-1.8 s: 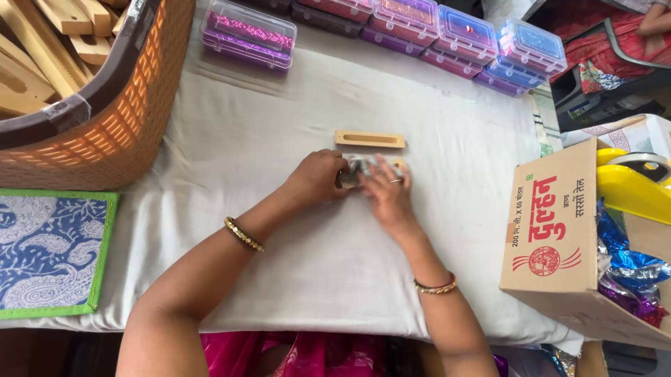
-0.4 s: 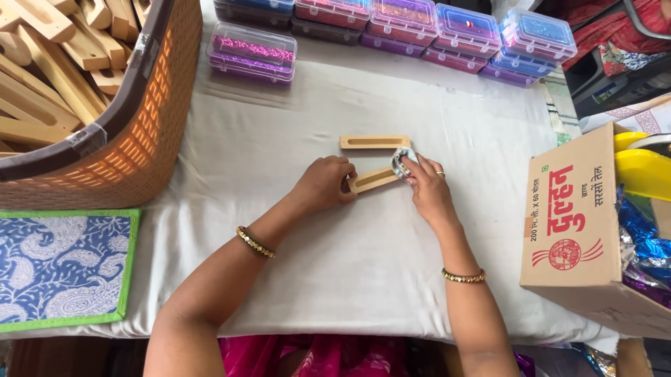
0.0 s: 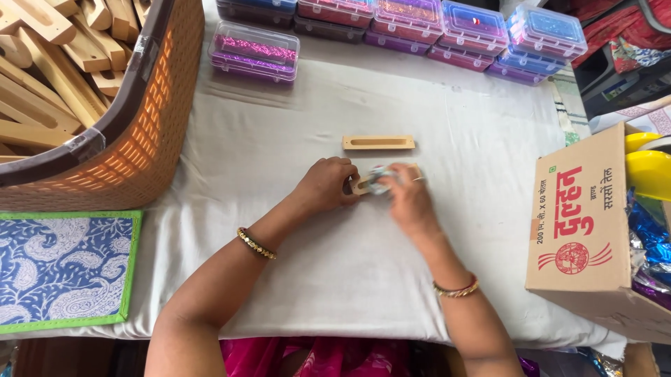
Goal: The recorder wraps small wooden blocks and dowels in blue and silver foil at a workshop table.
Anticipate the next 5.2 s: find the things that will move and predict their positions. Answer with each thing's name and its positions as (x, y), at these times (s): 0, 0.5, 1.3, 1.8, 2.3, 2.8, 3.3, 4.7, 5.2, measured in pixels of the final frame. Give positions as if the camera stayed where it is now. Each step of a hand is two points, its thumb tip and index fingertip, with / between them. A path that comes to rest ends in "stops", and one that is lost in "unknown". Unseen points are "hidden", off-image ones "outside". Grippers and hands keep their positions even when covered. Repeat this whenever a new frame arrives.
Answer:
grooved wooden block: (384, 179) (385, 180) (383, 179) (382, 180) (399, 180) (384, 183) (374, 178) (390, 199) (390, 194)
patterned cloth rag: (380, 179) (372, 184) (404, 165) (393, 169) (441, 164) (386, 180) (411, 170) (422, 188) (412, 195)
left hand: (356, 198)/(351, 185) (355, 198)/(353, 183) (357, 193)/(354, 180) (356, 193)/(355, 181) (355, 191)/(370, 183) (370, 191)/(384, 157) (344, 168)/(349, 161) (363, 214)/(367, 190) (361, 209)/(362, 197)
right hand: (392, 189)/(378, 180) (384, 190)/(375, 183) (411, 180)/(404, 163) (403, 186)/(397, 166) (434, 177)/(441, 164) (377, 195)/(379, 175) (422, 183)/(414, 165) (438, 191)/(428, 182) (429, 202)/(414, 190)

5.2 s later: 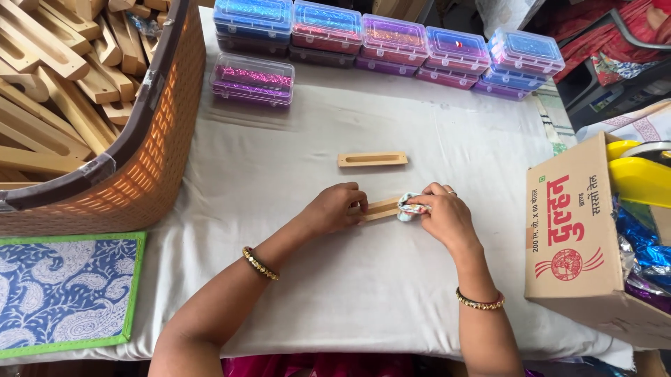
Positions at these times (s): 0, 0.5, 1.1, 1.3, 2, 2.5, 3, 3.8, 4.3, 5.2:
patterned cloth rag: (410, 207) (412, 206) (408, 200) (417, 194) (418, 200) (394, 201) (401, 193) (417, 194) (376, 201) (399, 193)
left hand: (361, 222)/(361, 211) (362, 227)/(361, 207) (363, 228)/(370, 187) (362, 231)/(372, 188) (357, 212)/(367, 201) (381, 209)/(388, 187) (380, 207)/(387, 187) (346, 194)/(351, 193) (359, 216)/(358, 202) (356, 217)/(359, 188)
right hand: (427, 213)/(411, 203) (421, 212)/(410, 203) (416, 203)/(410, 190) (424, 192)/(422, 182) (422, 204)/(416, 192) (392, 211)/(390, 192) (412, 204)/(409, 188) (428, 202)/(424, 187) (396, 212)/(384, 192) (412, 206)/(405, 190)

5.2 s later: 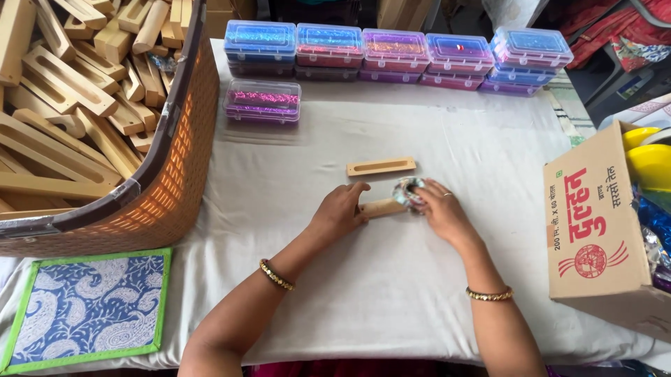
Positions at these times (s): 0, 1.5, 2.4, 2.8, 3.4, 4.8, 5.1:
grooved wooden block: (386, 207) (337, 199) (300, 189) stops
grooved wooden block: (381, 167) (381, 167) (395, 193) (396, 194) (397, 195) (404, 191) (397, 193)
patterned cloth rag: (408, 193) (427, 190) (439, 185) (376, 196) (375, 196) (380, 189) (414, 177)
left hand: (365, 219)/(366, 190) (303, 206)/(299, 192) (364, 194)/(372, 187) (358, 198)/(367, 173) (362, 209)/(372, 159) (364, 200)/(372, 177) (371, 205)/(374, 179)
right hand: (421, 205)/(413, 189) (439, 202)/(427, 187) (453, 197)/(444, 177) (367, 218)/(368, 197) (376, 211)/(368, 196) (376, 211)/(368, 193) (415, 191)/(413, 178)

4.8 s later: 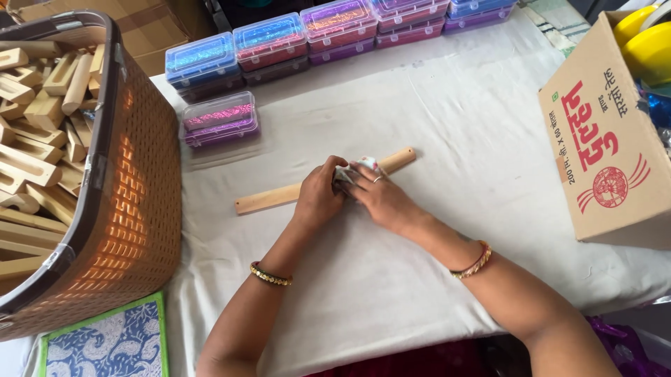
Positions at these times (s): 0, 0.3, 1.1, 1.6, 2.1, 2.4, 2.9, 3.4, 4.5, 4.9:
patterned cloth rag: (356, 174) (391, 150) (359, 174) (386, 153) (363, 168) (384, 153) (392, 150) (384, 150) (418, 131) (382, 155)
left hand: (343, 190)/(342, 164) (351, 193)/(344, 166) (347, 193)/(343, 163) (353, 195)/(346, 177) (353, 193)/(341, 170) (349, 184)/(348, 178) (349, 186)/(350, 180) (356, 192)/(349, 178) (360, 184)/(359, 177) (365, 184)/(359, 176)
right hand: (359, 197)/(345, 181) (396, 163)/(391, 151) (370, 193)/(356, 182) (392, 167)/(385, 154) (372, 178)/(361, 171) (397, 164)/(387, 154) (394, 171)/(389, 145) (388, 164)/(382, 154) (426, 135)/(422, 114) (382, 166)/(393, 143)

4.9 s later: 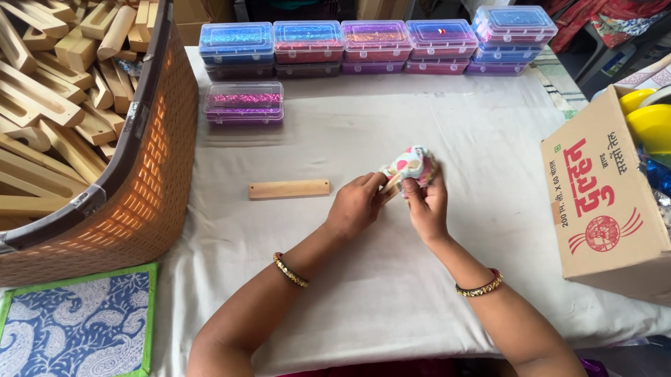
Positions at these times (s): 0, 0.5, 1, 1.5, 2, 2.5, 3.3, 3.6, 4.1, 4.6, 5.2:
grooved wooden block: (398, 182) (370, 178) (390, 187) (395, 191) (393, 195) (399, 193) (397, 190) (400, 188) (392, 185) (382, 187) (388, 173)
patterned cloth rag: (412, 168) (381, 183) (400, 170) (419, 182) (419, 183) (389, 183) (431, 169) (383, 180) (422, 173) (396, 181) (415, 160)
left hand: (386, 192)/(383, 183) (372, 170)/(373, 145) (370, 185)/(374, 178) (373, 194)/(372, 188) (377, 209)/(372, 193) (376, 207)/(361, 197) (376, 206)/(361, 198) (373, 204)/(363, 193) (369, 196)/(364, 187) (385, 188)/(380, 180) (359, 180)/(371, 172)
right hand: (410, 177)/(423, 159) (385, 194)/(384, 177) (420, 176)/(411, 161) (425, 184)/(417, 180) (429, 186)/(421, 182) (394, 194)/(392, 185) (438, 179)/(426, 161) (385, 195)/(372, 188) (434, 178)/(424, 163) (394, 190)/(391, 171) (421, 169)/(422, 155)

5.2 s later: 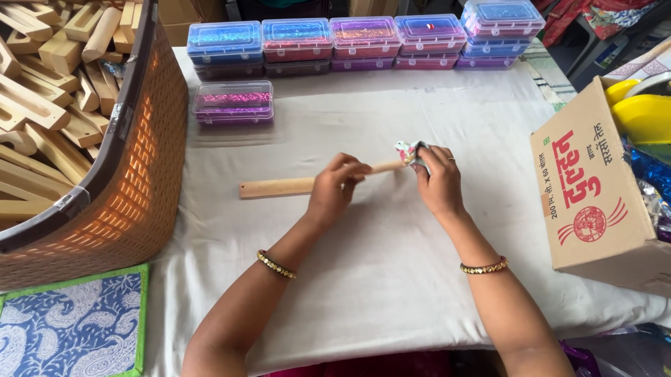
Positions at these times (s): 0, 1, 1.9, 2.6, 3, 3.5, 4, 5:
patterned cloth rag: (410, 155) (366, 180) (376, 172) (370, 177) (378, 172) (404, 158) (405, 157) (398, 161)
left hand: (353, 175)/(366, 167) (361, 191)/(363, 164) (365, 194)/(368, 178) stops
right hand: (416, 164)/(417, 150) (380, 188)/(361, 180) (395, 183)/(374, 174) (383, 190)/(363, 181) (394, 185)/(376, 173) (415, 179)/(403, 157) (420, 173)/(408, 155) (410, 176)/(396, 162)

